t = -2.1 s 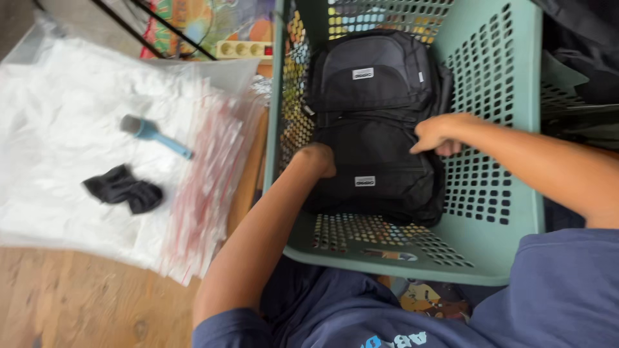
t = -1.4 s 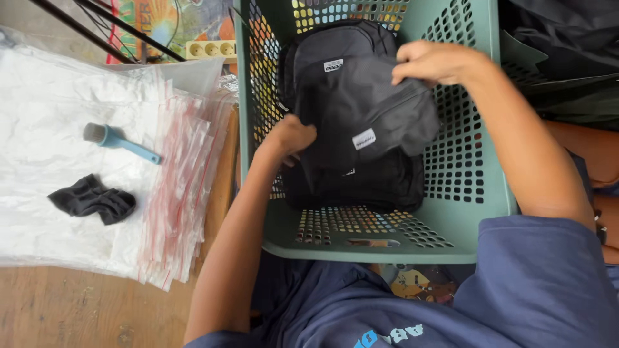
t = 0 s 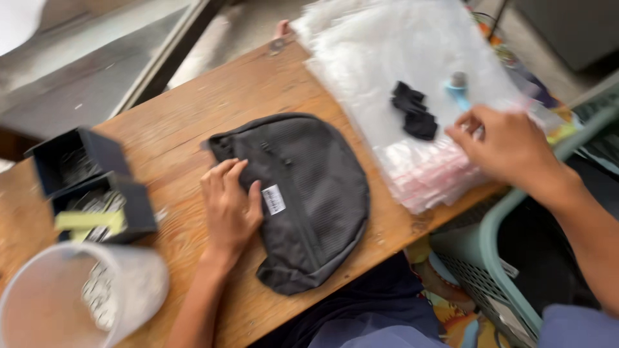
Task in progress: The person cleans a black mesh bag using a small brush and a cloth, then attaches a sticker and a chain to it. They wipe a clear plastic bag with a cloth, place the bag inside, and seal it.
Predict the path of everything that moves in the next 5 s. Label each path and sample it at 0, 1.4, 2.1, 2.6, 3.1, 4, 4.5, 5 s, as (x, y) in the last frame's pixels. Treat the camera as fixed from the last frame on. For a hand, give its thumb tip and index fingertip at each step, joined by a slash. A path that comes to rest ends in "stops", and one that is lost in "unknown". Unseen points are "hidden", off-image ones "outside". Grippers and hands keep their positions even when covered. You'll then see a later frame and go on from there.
black mesh bag: (300, 198) (287, 198) stops
small blue brush: (461, 99) (263, 167) (309, 257) (379, 197) (361, 169) (344, 148) (337, 162) (279, 100)
left hand: (255, 182)/(244, 162) (237, 197)/(223, 171) (257, 208)/(249, 179) (281, 224)/(263, 183) (281, 225)/(271, 184) (280, 224)/(297, 205) (277, 225)/(296, 206) (274, 225)/(295, 204)
right hand: (449, 132)/(462, 131) (266, 177)/(261, 168) (311, 260)/(303, 258) (386, 208)/(382, 198) (367, 175)/(363, 167) (359, 159)/(343, 150) (340, 168)/(333, 157) (283, 108)/(275, 102)

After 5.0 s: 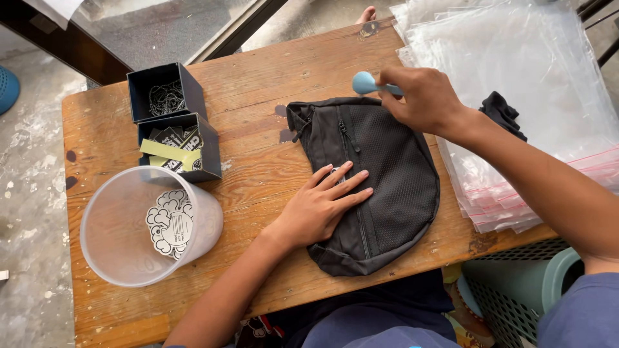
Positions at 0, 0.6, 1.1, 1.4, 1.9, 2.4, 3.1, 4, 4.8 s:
black mesh bag: (369, 184) (367, 186) (374, 189) (370, 187) (372, 190) (378, 192) (377, 192) (384, 200) (383, 191)
small blue brush: (381, 86) (429, 225) (377, 114) (345, 135) (383, 221) (389, 121) (465, 228) (467, 189) (439, 121)
left hand: (343, 207)/(372, 192) (349, 207)/(357, 186) (320, 173)/(328, 152) (317, 174)/(316, 152) (333, 184)/(335, 156) (352, 202)/(358, 169) (354, 202)/(359, 171) (388, 172)/(396, 153) (404, 138)/(412, 121)
right hand: (384, 95)/(378, 86) (432, 226)/(426, 230) (379, 124)/(378, 115) (347, 144)/(342, 134) (391, 227)/(383, 221) (392, 129)/(387, 117) (471, 235)/(468, 229) (476, 198)/(468, 186) (442, 122)/(441, 119)

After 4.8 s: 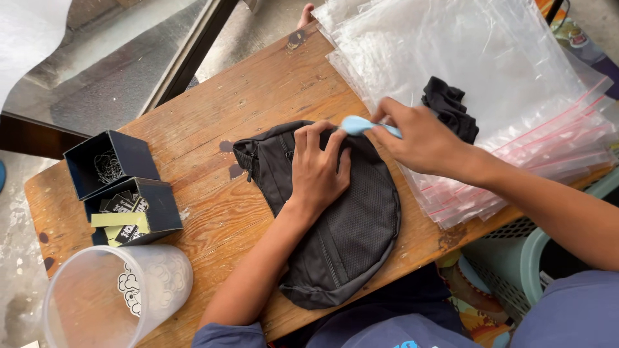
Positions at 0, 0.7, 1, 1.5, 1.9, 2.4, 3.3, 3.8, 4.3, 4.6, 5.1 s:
black mesh bag: (329, 213) (326, 211) (325, 214) (317, 215) (312, 214) (310, 215) (308, 223) (282, 232) (293, 183) (316, 210) (302, 214)
small blue brush: (372, 128) (458, 185) (400, 161) (411, 291) (384, 234) (354, 253) (381, 235) (373, 203) (351, 66) (335, 125) (282, 188)
left hand: (345, 150)/(345, 133) (393, 194)/(372, 206) (367, 188)/(360, 203) (365, 182)/(354, 197) (344, 171)/(340, 188) (341, 165)/(337, 184) (335, 218)/(337, 213) (243, 234)/(271, 220) (243, 193)/(248, 195) (274, 197)/(260, 208) (255, 201)/(250, 179)
right hand: (374, 129)/(375, 123) (459, 194)/(460, 188) (409, 168)/(407, 159) (417, 288)/(404, 282) (390, 245)/(387, 233) (366, 268)/(364, 261) (394, 247)/(392, 231) (354, 201)/(373, 199) (335, 99)/(356, 92) (332, 152)/(348, 137) (283, 194)/(281, 175)

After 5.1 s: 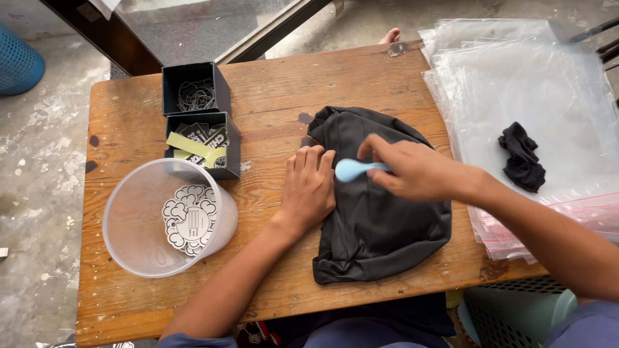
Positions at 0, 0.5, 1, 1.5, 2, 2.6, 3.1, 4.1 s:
small blue brush: (368, 168) (361, 124) (385, 231) (369, 120) (380, 120) (403, 234) (459, 238) (425, 142)
left hand: (330, 174)/(333, 152) (332, 174)/(330, 159) (333, 175)/(332, 161) (334, 177)/(332, 162) (333, 177)/(331, 163) (332, 178)/(333, 166) (382, 243)/(376, 198) (382, 242)/(379, 200)
right hand: (370, 174)/(369, 157) (362, 132)/(357, 117) (390, 235)/(379, 223) (370, 128)/(366, 113) (379, 129)/(379, 115) (412, 246)/(402, 233) (466, 247)/(462, 238) (431, 149)/(422, 136)

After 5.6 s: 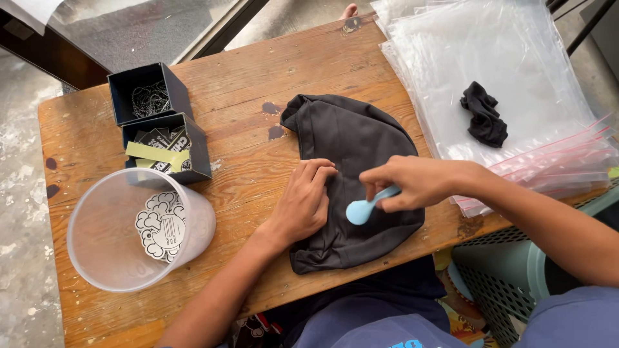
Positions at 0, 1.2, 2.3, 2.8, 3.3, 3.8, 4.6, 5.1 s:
black mesh bag: (353, 179) (351, 170) (362, 169) (363, 148) (340, 179) (340, 186) stops
small blue brush: (375, 201) (336, 234) (303, 188) (452, 127) (469, 125) (514, 56) hidden hidden
left hand: (321, 191)/(337, 175) (304, 174)/(307, 157) (270, 150)/(277, 149) (259, 169)/(268, 167) (361, 209)/(370, 188) (329, 197)/(339, 182) (95, 210)/(73, 188) (74, 221)/(71, 190)
right hand: (382, 206)/(370, 200) (353, 236)/(337, 224) (312, 196)/(320, 175) (388, 138)/(404, 127) (436, 138)/(435, 131) (485, 75)/(498, 55) (145, 91)/(157, 92) (139, 87)/(144, 89)

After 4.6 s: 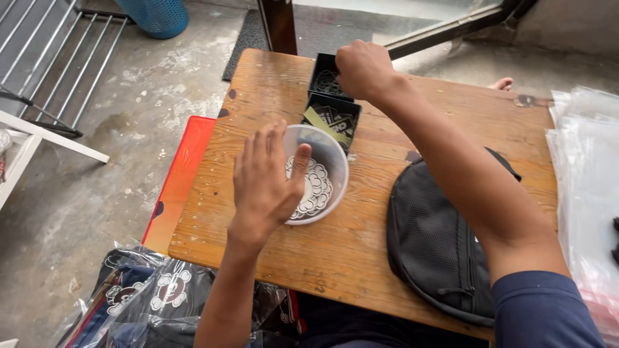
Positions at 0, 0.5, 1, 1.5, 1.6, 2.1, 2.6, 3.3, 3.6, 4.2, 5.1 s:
skull and crossbones sticker tag: hidden hidden hidden hidden hidden (357, 180) (541, 271) (504, 248) (502, 249) (503, 250) (484, 247)
left hand: (308, 146)/(284, 122) (300, 146)/(285, 123) (264, 158)/(256, 108) (262, 159)/(256, 107) (263, 159)/(256, 107) (306, 215)/(296, 159) (548, 257)/(547, 251) (512, 238)/(500, 233) (511, 237)/(499, 233) (510, 237)/(497, 233) (494, 239)/(487, 232)

